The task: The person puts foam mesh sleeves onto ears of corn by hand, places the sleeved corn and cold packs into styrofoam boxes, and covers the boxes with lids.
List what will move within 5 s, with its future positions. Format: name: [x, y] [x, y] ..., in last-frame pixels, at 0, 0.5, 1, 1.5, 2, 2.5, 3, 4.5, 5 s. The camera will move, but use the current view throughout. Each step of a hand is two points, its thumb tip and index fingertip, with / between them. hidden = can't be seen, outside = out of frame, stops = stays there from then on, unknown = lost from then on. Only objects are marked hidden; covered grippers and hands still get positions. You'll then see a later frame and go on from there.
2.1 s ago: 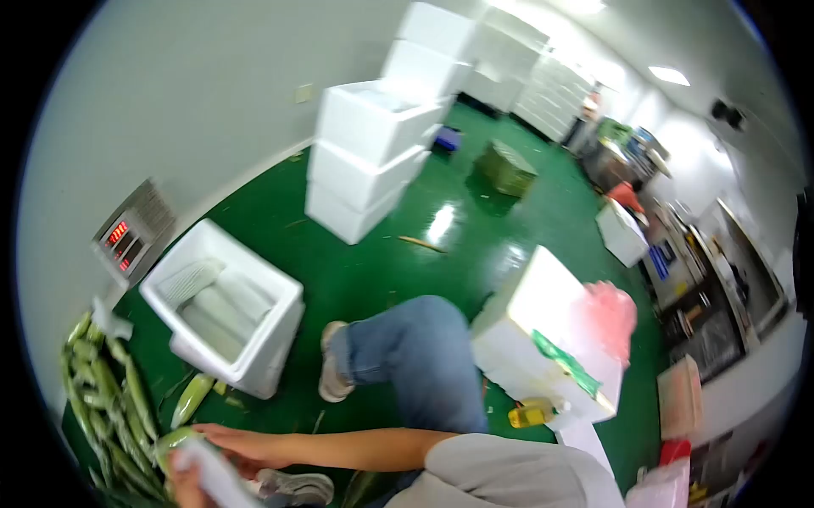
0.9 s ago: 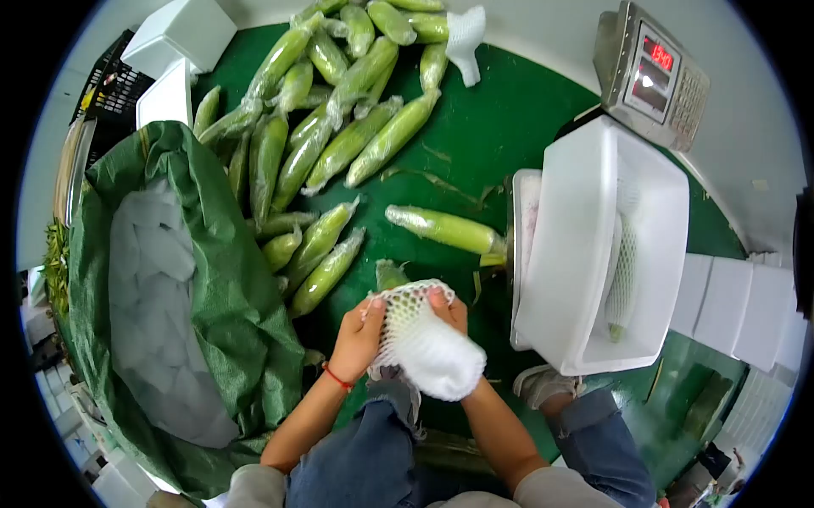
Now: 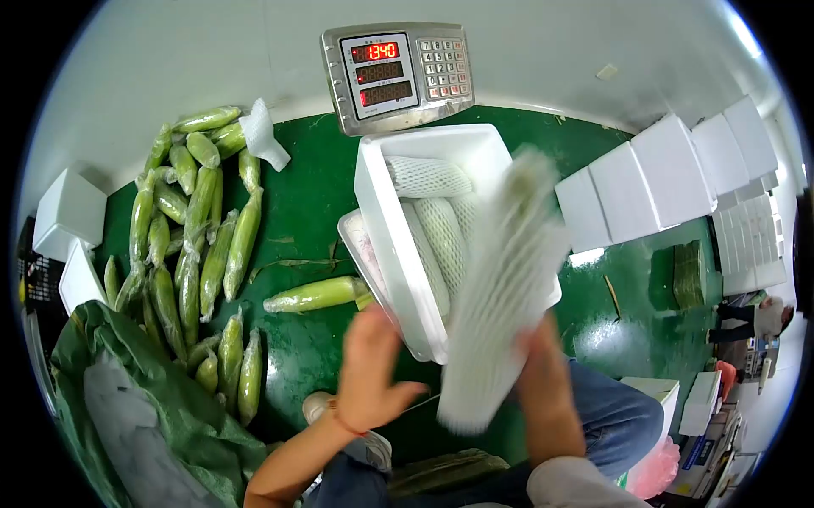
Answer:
white foam mesh sleeve: [501, 302] [429, 201] [295, 282] [295, 282] [295, 282] [295, 282] [295, 282] hidden hidden
plastic-wrapped ear of corn: [318, 295] [318, 295] [318, 295] [318, 295] [318, 295] [318, 295] [296, 375] [448, 250] [448, 250]
white foam mesh sleeve: hidden hidden hidden [270, 360] [341, 425] [320, 330] [349, 410] [443, 240] [443, 240]
left hand: [430, 382]/[400, 320] [402, 368]/[396, 342] [158, 420]/[141, 418] [302, 421]/[266, 385] [296, 384]/[288, 377] [294, 339]/[291, 335] [282, 385]/[289, 370] [143, 383]/[136, 376] [154, 430]/[143, 419]
right hand: [499, 344]/[488, 272] [448, 235]/[458, 199] [306, 413]/[297, 406] [265, 400]/[252, 364] [305, 389]/[298, 365] [330, 318]/[323, 280] [317, 374]/[310, 365] [329, 406]/[310, 393] [241, 393]/[230, 387]

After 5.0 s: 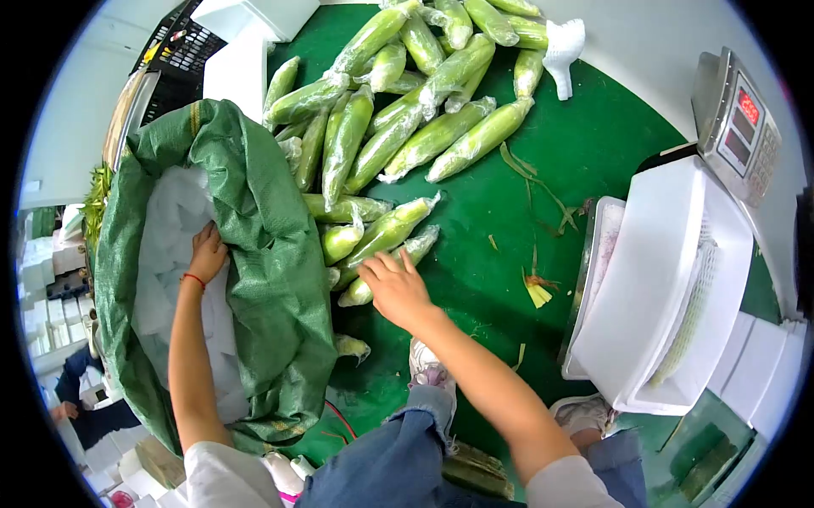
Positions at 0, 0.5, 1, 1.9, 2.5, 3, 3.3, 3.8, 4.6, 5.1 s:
white styrofoam box: [665, 286] [665, 286] [665, 286] [665, 286] [665, 286] [665, 286] [665, 286] [665, 286] [679, 302] [656, 326]
plastic-wrapped ear of corn: [481, 140] [481, 140] [497, 131] [487, 237] [487, 237] [500, 292] [480, 336] [496, 330] [722, 433] [694, 309]
white foam mesh sleeve: hidden [271, 211] [465, 352] [465, 404] [500, 405] [485, 364] [488, 415] [493, 323] [715, 429] [687, 303]
plastic-wrapped ear of corn: [392, 264] [407, 295] [414, 297] stops
plastic-wrapped ear of corn: [385, 237] [400, 260] stops
left hand: [225, 245]/[221, 227] [261, 204]/[242, 149] [474, 173]/[471, 133] [494, 359]/[489, 348] [484, 388]/[495, 380] [461, 307]/[476, 294] [453, 363]/[468, 339] [478, 278]/[482, 274] [640, 337]/[678, 328] [642, 424]/[648, 423]
right hand: [372, 282]/[363, 268] [418, 302]/[410, 271] [485, 325]/[497, 288] [489, 368]/[486, 353] [522, 336]/[505, 340] [512, 319]/[499, 306] [490, 365]/[487, 343] [513, 282]/[499, 286] unknown

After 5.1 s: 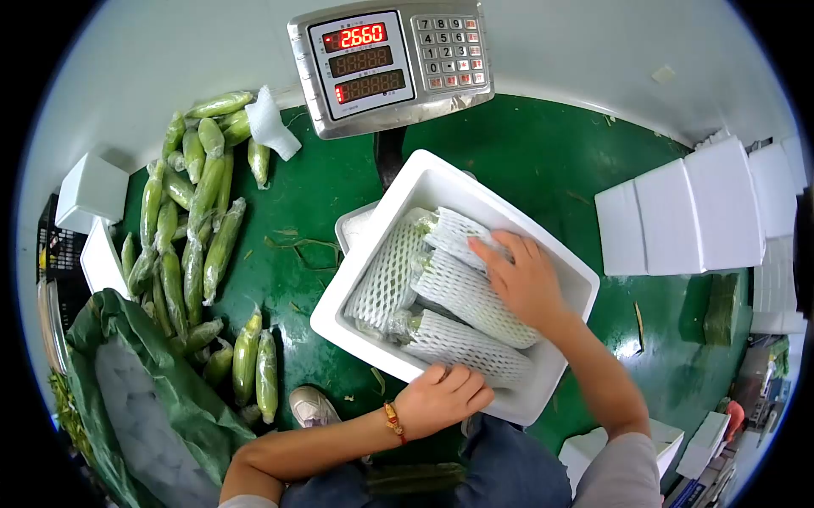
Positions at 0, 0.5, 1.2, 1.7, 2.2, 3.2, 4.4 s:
white styrofoam box: [454, 290] [472, 292] [462, 284] [462, 284] [462, 284] [462, 284] [469, 288]
plastic-wrapped ear of corn: [481, 249] [508, 263] [523, 278] stops
white foam mesh sleeve: [477, 246] [504, 261] [521, 276] stops
white plastic cold pack: hidden hidden hidden hidden hidden [688, 489] [440, 247]
large lidded styrofoam box with green tape: [617, 457] [617, 457] outside [606, 496] [610, 461] stops
left hand: [469, 395]/[474, 392] [474, 412]/[488, 392] outside outside outside outside [385, 357]/[383, 325]
right hand: [496, 274]/[476, 243] [510, 314]/[507, 277] outside outside/[585, 504] [559, 506]/[572, 493] [686, 477]/[696, 460] [451, 288]/[449, 239]

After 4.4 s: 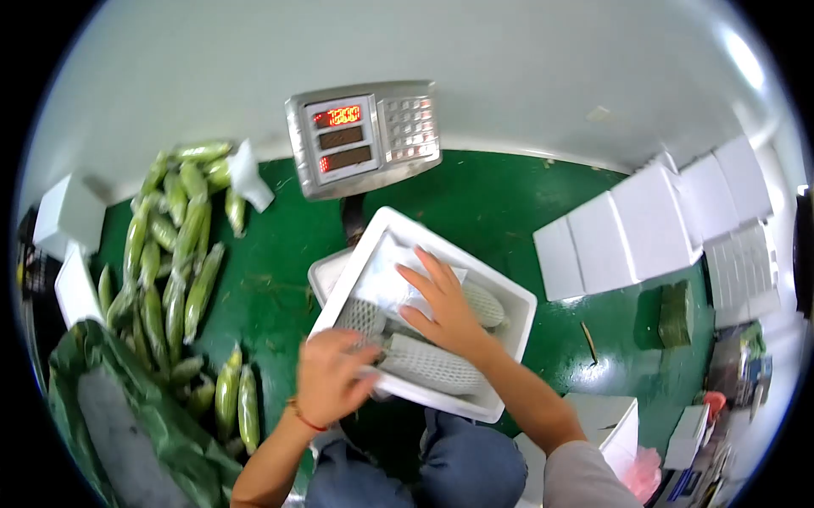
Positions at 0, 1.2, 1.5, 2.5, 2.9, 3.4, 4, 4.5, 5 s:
white styrofoam box: [426, 315] [717, 233] [722, 233] [713, 189] [735, 227] [735, 227] hidden hidden hidden
white plastic cold pack: [404, 279] [725, 187] [725, 187] hidden hidden hidden hidden hidden hidden
green woven sack of foam sleeves: [127, 425] [127, 425] [127, 425] [127, 425] [127, 425] [142, 457] [157, 466] stops
left hand: [368, 366]/[365, 340] [712, 237]/[688, 211] [737, 211]/[707, 200] [304, 408]/[290, 383] outside [178, 477]/[159, 458] [219, 497]/[199, 482] [232, 466]/[205, 447] [101, 306]/[87, 304]
right hand: [413, 312]/[409, 275] [764, 288]/[769, 277] [738, 273]/[750, 252] [729, 229]/[741, 218] [661, 275]/[673, 263] [558, 373]/[566, 373] [517, 371]/[528, 371] [349, 379]/[363, 366] [231, 331]/[232, 321]

